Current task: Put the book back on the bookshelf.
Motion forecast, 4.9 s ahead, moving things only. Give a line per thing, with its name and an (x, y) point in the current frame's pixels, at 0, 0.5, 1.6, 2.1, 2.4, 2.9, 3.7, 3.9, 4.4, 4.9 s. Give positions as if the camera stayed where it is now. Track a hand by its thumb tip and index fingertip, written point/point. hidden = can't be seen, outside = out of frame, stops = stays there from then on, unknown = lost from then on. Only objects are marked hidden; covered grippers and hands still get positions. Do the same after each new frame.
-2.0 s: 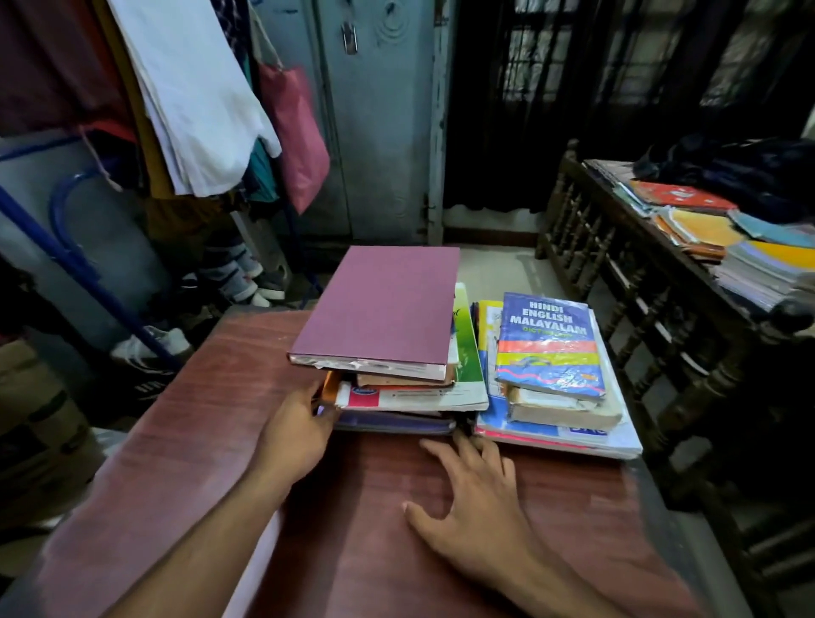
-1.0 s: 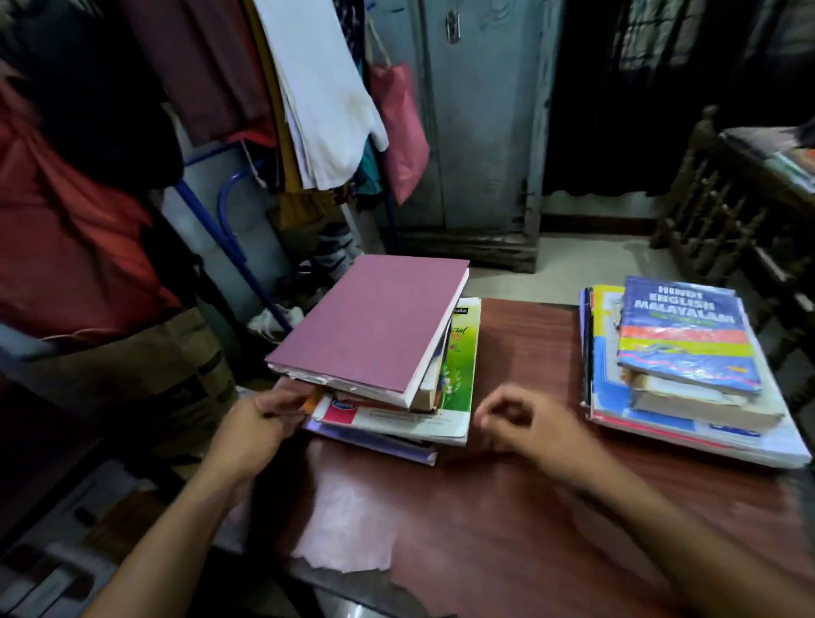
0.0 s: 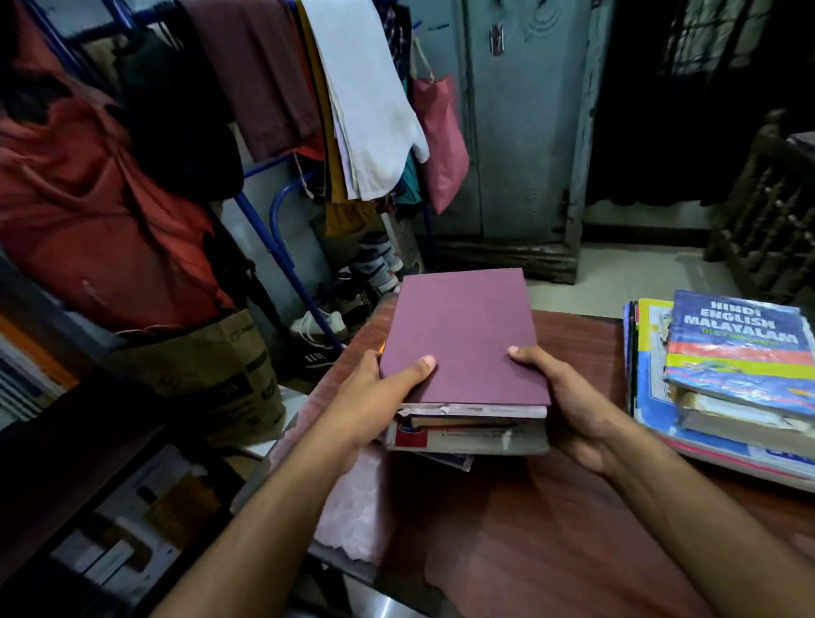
mauve hardcover book: (465, 338) (433, 371) hidden hidden hidden hidden hidden hidden hidden hidden
blue Oxford English dictionary: (458, 422) (411, 482) hidden hidden hidden hidden hidden hidden hidden hidden
green floral notebook: (469, 440) (446, 496) outside stops
left hand: (433, 352)/(409, 352) (361, 386)/(379, 387) unknown
right hand: (507, 352)/(483, 362) (461, 402)/(460, 374) outside unknown

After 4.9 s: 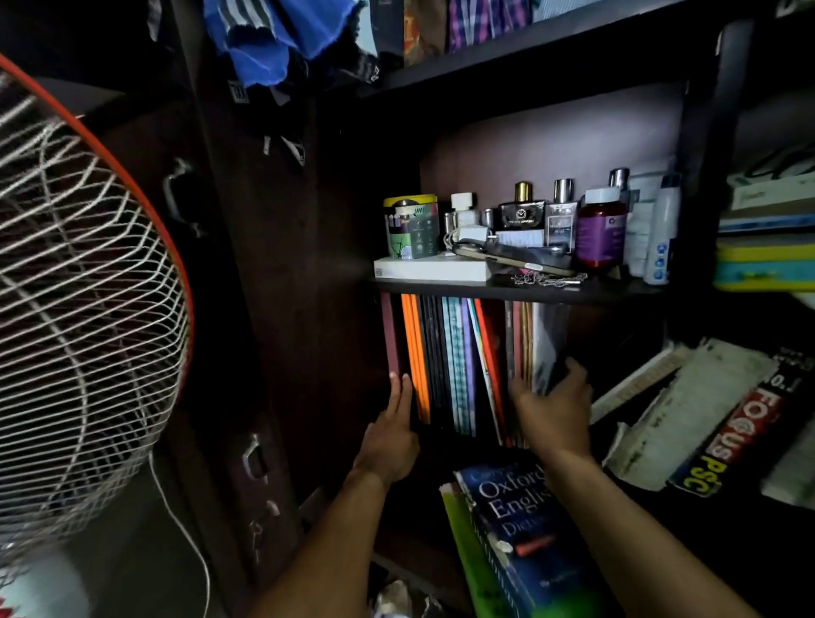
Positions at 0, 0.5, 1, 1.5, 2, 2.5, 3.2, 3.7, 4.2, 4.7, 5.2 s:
blue Oxford English dictionary: (525, 535) (525, 535) (525, 535) (525, 535) (525, 535) outside hidden outside outside outside outside
left hand: (407, 440)/(404, 376) (407, 437)/(418, 370) (419, 422)/(402, 355) (433, 417)/(414, 351) (452, 433)/(439, 418) (533, 487)/(499, 473) outside outside outside outside outside
right hand: (514, 380)/(566, 359) (491, 381)/(552, 353) (444, 355)/(513, 346) (439, 380)/(492, 341) (446, 352)/(484, 336) (635, 583)/(657, 534) outside outside outside outside outside

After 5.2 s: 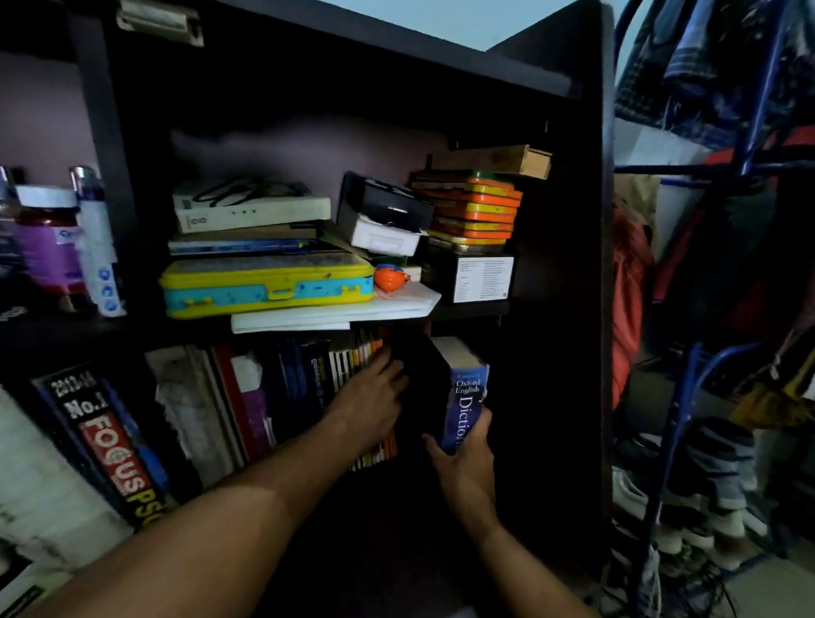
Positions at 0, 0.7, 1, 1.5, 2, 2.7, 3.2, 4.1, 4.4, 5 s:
blue Oxford English dictionary: (458, 392) (420, 385) (408, 375) (418, 391) stops
left hand: (388, 411)/(384, 396) (241, 584)/(210, 586) (245, 573)/(199, 580) (227, 543)/(203, 552) outside outside outside outside outside outside
right hand: (422, 435)/(462, 401) (385, 439)/(422, 391) (379, 432)/(403, 384) (395, 450)/(440, 421) outside outside/(91, 612) outside outside outside outside

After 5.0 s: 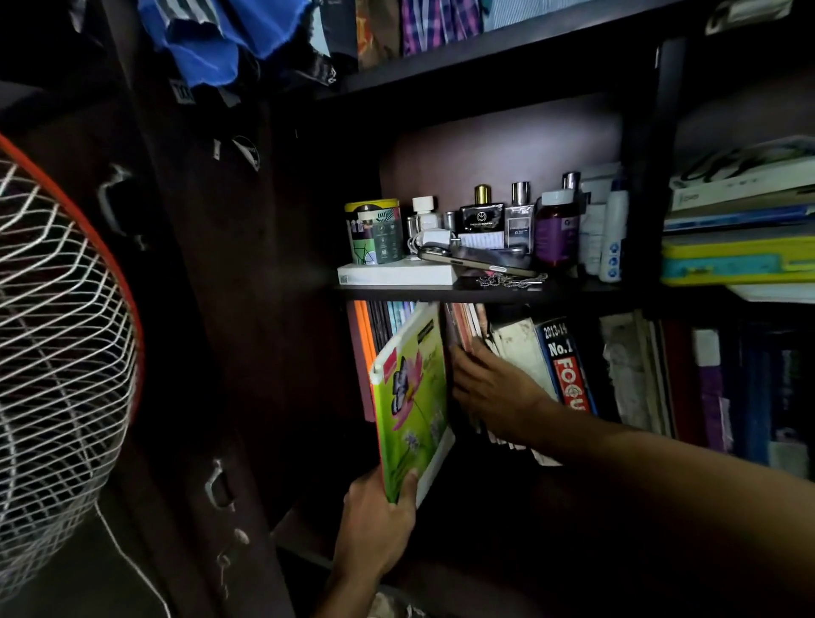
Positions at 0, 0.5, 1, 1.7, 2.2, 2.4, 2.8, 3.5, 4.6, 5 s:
green floral notebook: (414, 401) (416, 402) (419, 377) (430, 352) (428, 337) (430, 343) (439, 370) stops
left hand: (413, 464)/(406, 463) (414, 453)/(403, 447) (433, 427)/(427, 424) (453, 389)/(417, 348) (440, 398)/(428, 353) (451, 424)/(433, 366) outside unknown
right hand: (469, 405)/(449, 374) (466, 426)/(462, 389) (439, 445)/(451, 399) (458, 441)/(465, 417) (458, 448)/(452, 397) (469, 504)/(460, 443) outside unknown

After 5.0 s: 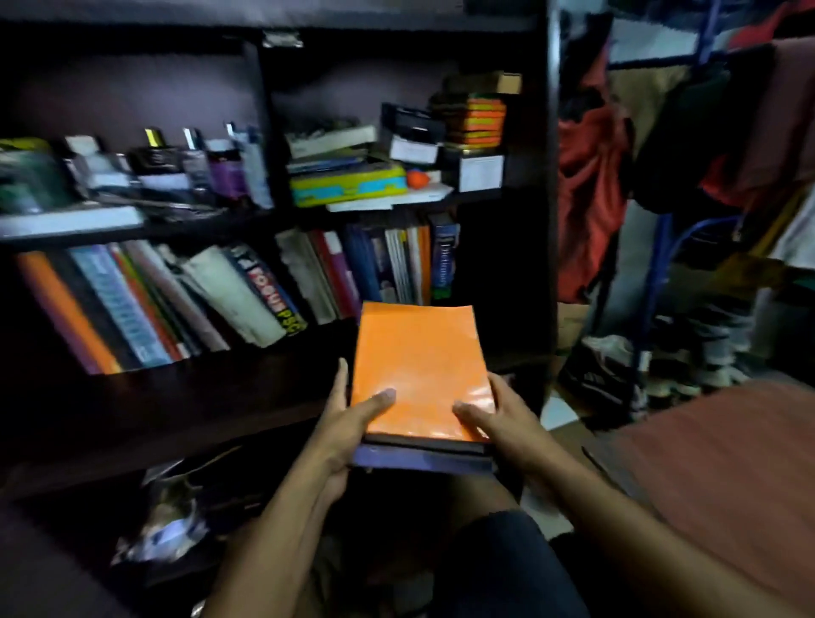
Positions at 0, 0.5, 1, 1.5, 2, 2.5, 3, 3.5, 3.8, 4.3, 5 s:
orange notebook: (420, 370) (303, 335) (13, 342) (13, 345) (31, 343) (38, 342) (52, 338) (45, 345) (47, 344) (74, 316) (87, 299)
dark maroon diary: (423, 445) (340, 362) stops
lavender checked notebook: (420, 460) (297, 376) stops
left hand: (396, 392)/(354, 358) (290, 382)/(259, 375) (51, 411)/(20, 403) (34, 390)/(46, 398) (41, 381)/(47, 390) (41, 384)/(47, 391) (51, 386)/(50, 389) (71, 377)/(71, 387) (71, 369)/(75, 381) (100, 346)/(94, 376) (104, 337)/(91, 325)
right hand: (456, 407)/(467, 379) (353, 351)/(356, 316) (164, 347)/(139, 304) (109, 326)/(68, 308) (141, 341)/(80, 309) (85, 326)/(90, 317) (108, 309)/(116, 306) (116, 349)/(88, 303) (112, 380)/(109, 316) (112, 376)/(107, 342) (123, 365)/(109, 344)

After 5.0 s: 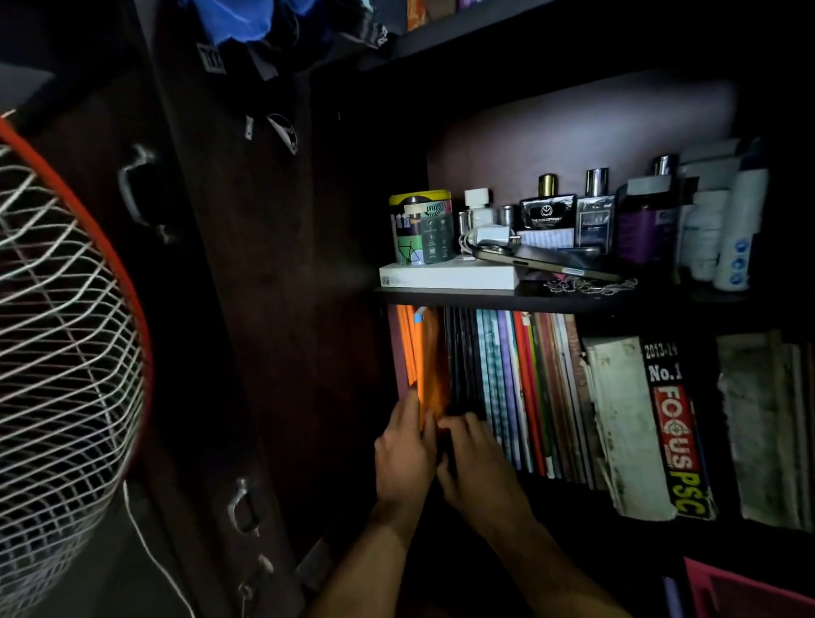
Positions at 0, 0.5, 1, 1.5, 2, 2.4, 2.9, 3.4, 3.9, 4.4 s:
orange notebook: (430, 363) (425, 360) (423, 350) (423, 343) (424, 378) stops
dark maroon diary: (758, 603) (758, 603) (758, 603) (758, 603) (758, 603) outside outside outside outside outside
pink notebook: (700, 584) (700, 584) (700, 584) (700, 584) (700, 584) (700, 584) outside outside outside outside
left hand: (431, 413)/(424, 393) (428, 404)/(416, 383) (430, 406)/(414, 361) (433, 399)/(419, 356) (508, 537)/(502, 509) outside outside outside outside outside
right hand: (438, 455)/(433, 421) (447, 470)/(450, 394) (434, 466)/(440, 391) (415, 462)/(435, 389) (515, 544)/(513, 466) outside outside unknown

